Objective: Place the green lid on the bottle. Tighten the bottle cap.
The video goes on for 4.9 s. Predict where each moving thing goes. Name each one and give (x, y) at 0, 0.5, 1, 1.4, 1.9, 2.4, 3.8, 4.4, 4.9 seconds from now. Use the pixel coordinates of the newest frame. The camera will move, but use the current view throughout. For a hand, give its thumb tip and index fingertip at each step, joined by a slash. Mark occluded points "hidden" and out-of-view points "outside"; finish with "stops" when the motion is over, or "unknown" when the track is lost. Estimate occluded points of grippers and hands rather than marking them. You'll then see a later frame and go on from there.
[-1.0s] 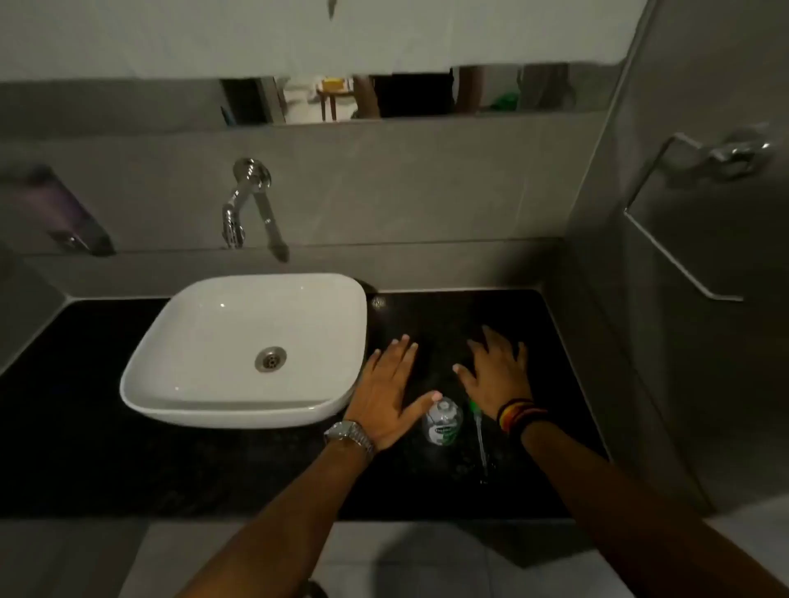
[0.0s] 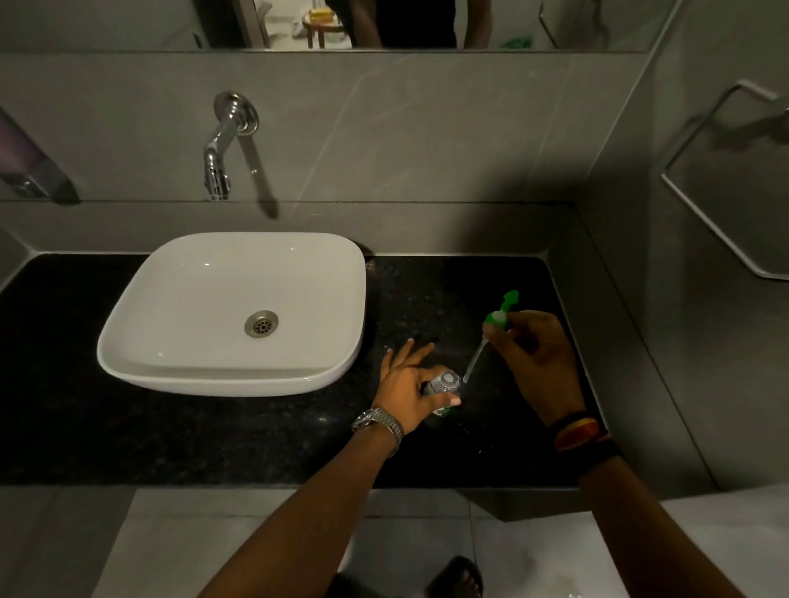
green pump lid with tube: (497, 319) (490, 326) (453, 369) (455, 368) (455, 374) (451, 371) (456, 376) (452, 372) (459, 380)
right hand: (489, 327)/(496, 323) (477, 339)/(483, 326) (443, 388)/(455, 373) (444, 384)/(452, 371) (439, 387)/(461, 373) (437, 384)/(448, 362) (438, 385)/(455, 374) (454, 385)/(450, 367) (468, 372)/(471, 389)

